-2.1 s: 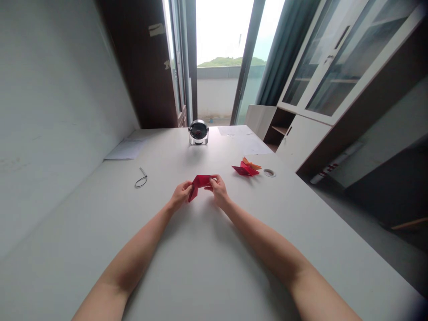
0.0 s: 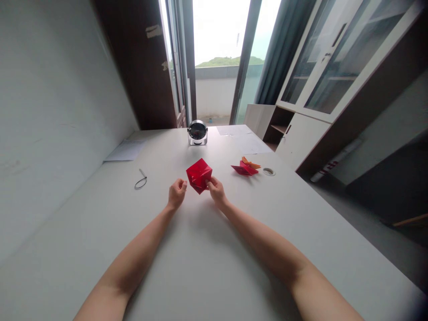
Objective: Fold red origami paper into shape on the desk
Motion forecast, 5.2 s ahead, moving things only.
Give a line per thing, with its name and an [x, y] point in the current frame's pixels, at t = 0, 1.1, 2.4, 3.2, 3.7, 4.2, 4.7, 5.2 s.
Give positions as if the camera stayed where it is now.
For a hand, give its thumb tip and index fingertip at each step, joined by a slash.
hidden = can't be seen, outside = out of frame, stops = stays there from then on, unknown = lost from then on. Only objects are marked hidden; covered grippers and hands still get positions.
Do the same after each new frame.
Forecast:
red origami paper: [199, 176] [204, 175] [204, 188] [202, 183] [201, 189] [198, 190] [195, 188] [198, 186]
left hand: [186, 182]/[186, 187] [192, 187]/[194, 185] [194, 187]/[194, 192] [187, 186]/[189, 182] [186, 182]/[183, 178] [193, 184]/[195, 182] [189, 182]/[189, 180] [188, 183]/[187, 182]
right hand: [207, 181]/[204, 180] [212, 177]/[211, 178] [211, 177]/[210, 180] [215, 174]/[214, 177] [212, 175]/[211, 178] [210, 177]/[209, 179] [204, 184]/[206, 182] [218, 174]/[218, 177]

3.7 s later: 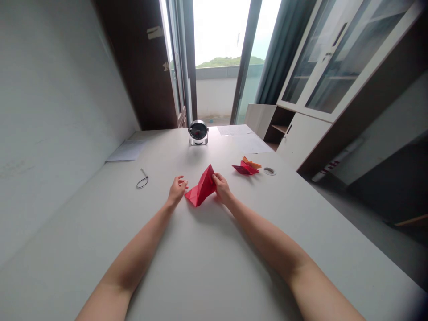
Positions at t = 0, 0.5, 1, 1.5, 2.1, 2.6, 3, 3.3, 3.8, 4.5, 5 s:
red origami paper: [203, 188] [199, 189] [196, 187] [199, 185] [195, 182] [166, 175] [162, 176] stops
red origami paper: [241, 169] [241, 169] [241, 169] [241, 169] [241, 169] [241, 169] [240, 169] [229, 174] [200, 191] [199, 190] [196, 189]
left hand: [187, 181]/[184, 178] [194, 183]/[196, 181] [190, 182]/[191, 179] [189, 182]/[188, 181] [182, 179]/[182, 180] [152, 179]/[149, 175] [168, 180]/[168, 174] [191, 187]/[195, 185] [195, 189]/[195, 189] [194, 188]/[195, 189] [187, 180]/[187, 182]
right hand: [213, 175]/[212, 178] [211, 176]/[210, 178] [205, 183]/[207, 182] [219, 174]/[219, 176] [211, 177]/[208, 178] [233, 168]/[232, 170] [243, 172]/[243, 167] [234, 174]/[232, 173] [205, 188]/[204, 190] [202, 192]/[201, 189] [207, 190]/[203, 190]

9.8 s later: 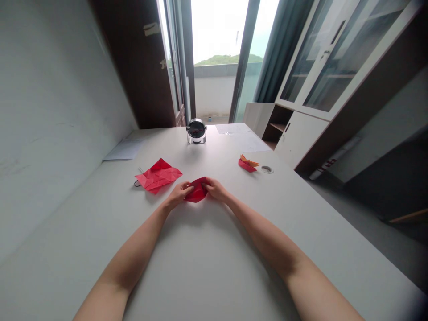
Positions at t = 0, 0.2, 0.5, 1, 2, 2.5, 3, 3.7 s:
red origami paper: [197, 190] [196, 193] [197, 192] [198, 194] [200, 198] [201, 200] [202, 201] [200, 205]

